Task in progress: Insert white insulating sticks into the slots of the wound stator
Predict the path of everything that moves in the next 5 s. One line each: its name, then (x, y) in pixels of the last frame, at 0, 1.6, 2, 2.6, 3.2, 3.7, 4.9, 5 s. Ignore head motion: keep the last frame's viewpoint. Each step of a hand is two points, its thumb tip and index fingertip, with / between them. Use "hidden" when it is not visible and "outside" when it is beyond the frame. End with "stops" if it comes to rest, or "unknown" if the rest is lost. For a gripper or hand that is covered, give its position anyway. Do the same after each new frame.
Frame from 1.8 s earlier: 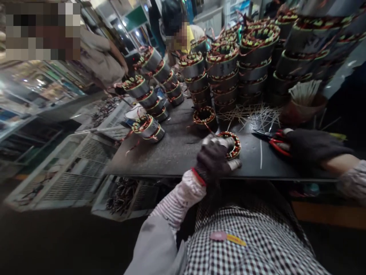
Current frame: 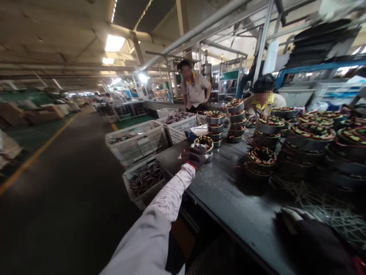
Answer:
wound stator: (202, 146) (266, 207) (268, 209) (270, 209) (269, 206) (269, 207) (281, 219) (284, 219)
white insulating stick: hidden hidden hidden (278, 233) (276, 227) (278, 228) (298, 215) (299, 216)
left hand: (214, 154)/(206, 152) (262, 219)/(262, 217) (267, 225)/(269, 221) (272, 224)/(271, 226) (271, 224)/(274, 225) (273, 224)/(273, 225) (283, 243)/(280, 221) (277, 240)/(275, 217)

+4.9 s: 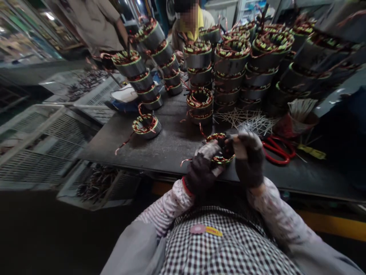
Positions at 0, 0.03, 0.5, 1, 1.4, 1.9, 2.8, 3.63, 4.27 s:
white insulating stick: (230, 138) (230, 138) (236, 139) (242, 140) (239, 133) (241, 127) (239, 133) (246, 135) (225, 130)
white insulating stick: hidden hidden hidden hidden (257, 138) (228, 149) (232, 156) (231, 137) (242, 121)
left hand: (225, 162)/(221, 149) (221, 162)/(217, 148) (210, 155)/(218, 160) (218, 162)/(224, 160) (225, 158)/(223, 154) (221, 149)/(220, 144) (228, 155)/(229, 152) (226, 154)/(224, 153) (220, 154)/(219, 151)
right hand: (236, 138)/(233, 135) (236, 144)/(234, 139) (222, 150)/(221, 137) (287, 104)/(292, 104) (268, 163)/(264, 160) (236, 165)/(234, 162) (234, 154)/(231, 157) (289, 107)/(292, 106) (288, 104)/(291, 103)

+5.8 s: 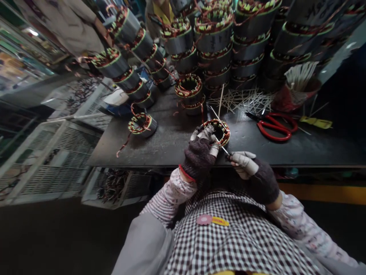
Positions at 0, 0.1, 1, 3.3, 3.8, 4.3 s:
red-handled scissors: (273, 125) (273, 125) (273, 125) (257, 136) (266, 149) (253, 125)
white insulating stick: (222, 147) (219, 144) (222, 141) (239, 140) hidden hidden
left hand: (215, 142)/(215, 134) (216, 142)/(216, 138) (219, 144)/(223, 142) (214, 150)/(209, 136) (213, 146)/(203, 128) unknown
right hand: (229, 164)/(223, 159) (227, 162)/(220, 156) (223, 143)/(219, 142) (249, 138)/(254, 137) (257, 144)/(258, 141) (252, 126)/(251, 122)

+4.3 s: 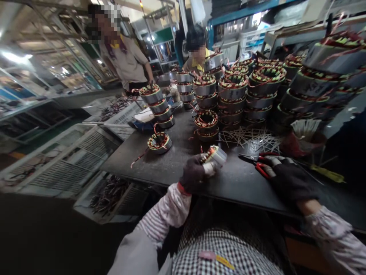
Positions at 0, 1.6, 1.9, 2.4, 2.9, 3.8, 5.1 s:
wound stator: (160, 143) (224, 167) (227, 167) (228, 165) (228, 166) (227, 169) (225, 168)
white insulating stick: hidden hidden hidden hidden (253, 191) (247, 201) (234, 177)
right hand: (262, 164)/(261, 160) (249, 165)/(245, 163) (262, 160)/(263, 159) (300, 136)/(301, 135) (275, 190)/(272, 175) (265, 229)/(259, 215) (238, 183)/(232, 180)

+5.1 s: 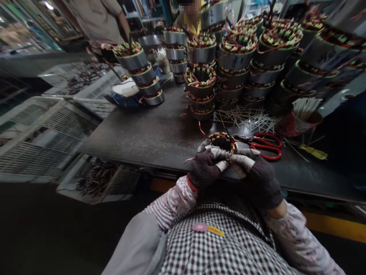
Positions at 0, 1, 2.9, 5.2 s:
white insulating stick: (230, 156) hidden (240, 128) (223, 124)
right hand: (234, 161)/(228, 159) (239, 156)/(247, 143) unknown

